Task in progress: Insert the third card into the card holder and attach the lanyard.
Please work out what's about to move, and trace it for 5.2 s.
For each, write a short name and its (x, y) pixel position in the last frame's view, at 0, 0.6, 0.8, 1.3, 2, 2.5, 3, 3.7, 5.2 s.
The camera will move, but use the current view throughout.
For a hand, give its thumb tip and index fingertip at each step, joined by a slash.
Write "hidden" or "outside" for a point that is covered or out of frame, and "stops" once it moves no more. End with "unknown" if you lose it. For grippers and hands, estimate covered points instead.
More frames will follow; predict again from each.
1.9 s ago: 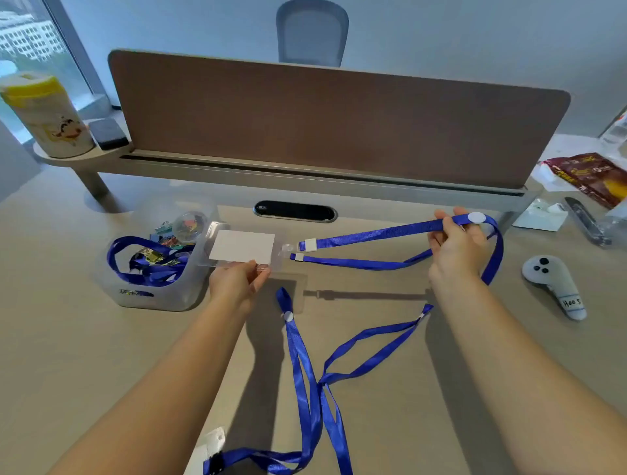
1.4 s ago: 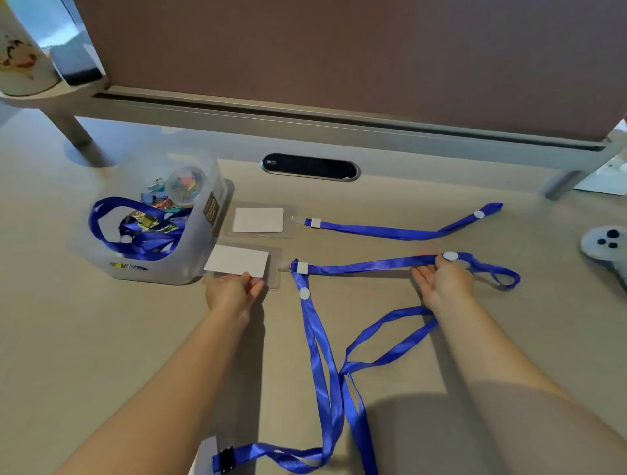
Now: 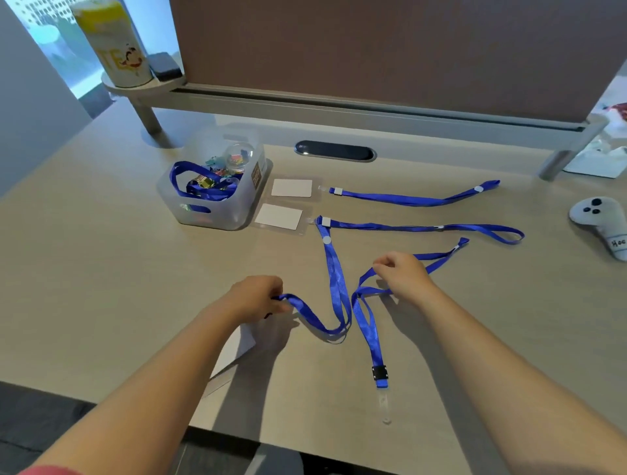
clear card holder with white card: (233, 351) (307, 221) (313, 197) (337, 193) (382, 211) (353, 237) (325, 236) (305, 241) (335, 237)
blue lanyard with black buckle: (338, 299) (280, 221) (280, 218) (298, 204) (262, 181) (311, 250) (298, 239) (340, 294) (380, 284)
left hand: (290, 302)/(278, 304) (283, 158)/(295, 169) (289, 129)/(309, 141) (310, 107)/(333, 118) (247, 171)/(254, 175) (297, 213)/(296, 242) (322, 198)/(314, 207) (319, 197)/(334, 224) (347, 206)/(343, 196)
right hand: (376, 260)/(371, 260) (361, 200)/(350, 217) (353, 178)/(337, 196) (336, 201)/(330, 189) (399, 188)/(403, 206) (369, 214)/(363, 217) (331, 238)/(322, 226) (337, 212)/(338, 204) (348, 209)/(350, 219)

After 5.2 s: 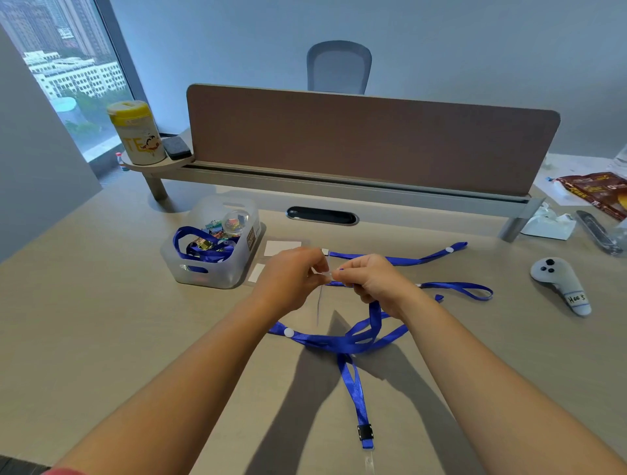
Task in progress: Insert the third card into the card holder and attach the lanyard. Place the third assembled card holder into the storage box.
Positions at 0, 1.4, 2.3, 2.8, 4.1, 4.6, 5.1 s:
clear card holder with white card: (319, 297) (316, 303) (294, 248) (271, 278) (156, 239) (156, 236) (252, 264)
blue lanyard with black buckle: (358, 340) (352, 339) (364, 325) (350, 336) (214, 210) (211, 250) (214, 249)
left hand: (329, 270)/(326, 261) (322, 244)/(318, 244) (293, 231)/(291, 233) (260, 267)/(264, 263) (145, 213)/(152, 219) (145, 213)/(152, 216) (243, 258)/(249, 250)
right hand: (329, 273)/(331, 282) (325, 254)/(321, 264) (329, 236)/(333, 251) (321, 287)/(321, 267) (220, 180)/(223, 175) (219, 243)/(220, 226) (320, 289)/(313, 285)

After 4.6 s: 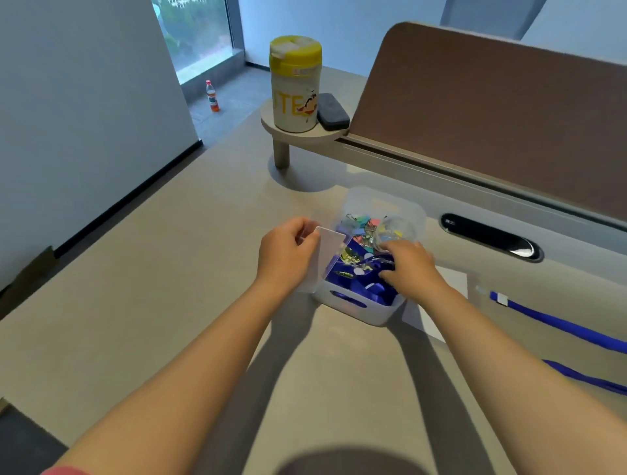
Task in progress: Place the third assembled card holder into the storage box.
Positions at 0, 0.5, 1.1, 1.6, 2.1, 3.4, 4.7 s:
clear card holder with white card: (322, 259) (482, 358) outside (482, 454) (463, 436) (596, 446) (586, 443)
left hand: (316, 224)/(318, 225) (476, 350)/(475, 329) (510, 474)/(507, 451) (475, 447)/(469, 420) (454, 428)/(448, 411) (606, 433)/(577, 383) (532, 469)/(570, 430)
right hand: (381, 268)/(379, 241) (558, 404)/(531, 383) outside outside/(562, 464) outside outside (611, 442)/outside

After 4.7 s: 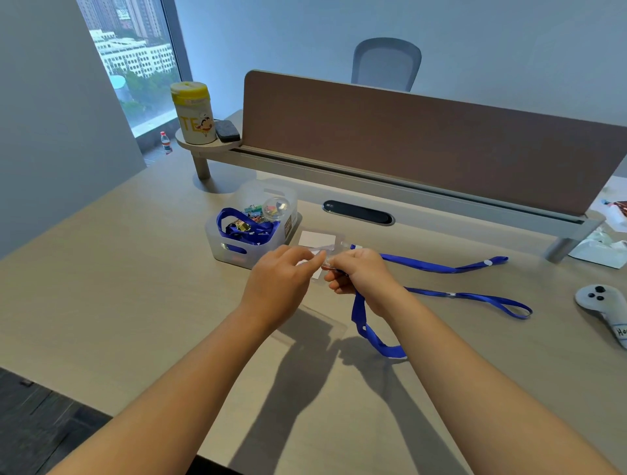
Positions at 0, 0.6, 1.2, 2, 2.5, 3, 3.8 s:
clear card holder with white card: (317, 262) (310, 266) (316, 262) (308, 222) (326, 218) (353, 234) (292, 288)
blue lanyard with black buckle: (368, 333) (365, 330) (366, 328) (351, 343) (377, 328) (522, 259) (424, 320)
left hand: (303, 293)/(316, 262) (311, 256)/(308, 256) (309, 254)/(308, 259) (316, 227)/(322, 229) (337, 218)/(343, 226) (363, 241)/(365, 245) (298, 294)/(300, 299)
right hand: (326, 258)/(322, 267) (313, 261)/(308, 265) (313, 255)/(310, 262) (366, 269)/(358, 268) (380, 258)/(374, 228) (513, 249)/(514, 246) (411, 318)/(397, 318)

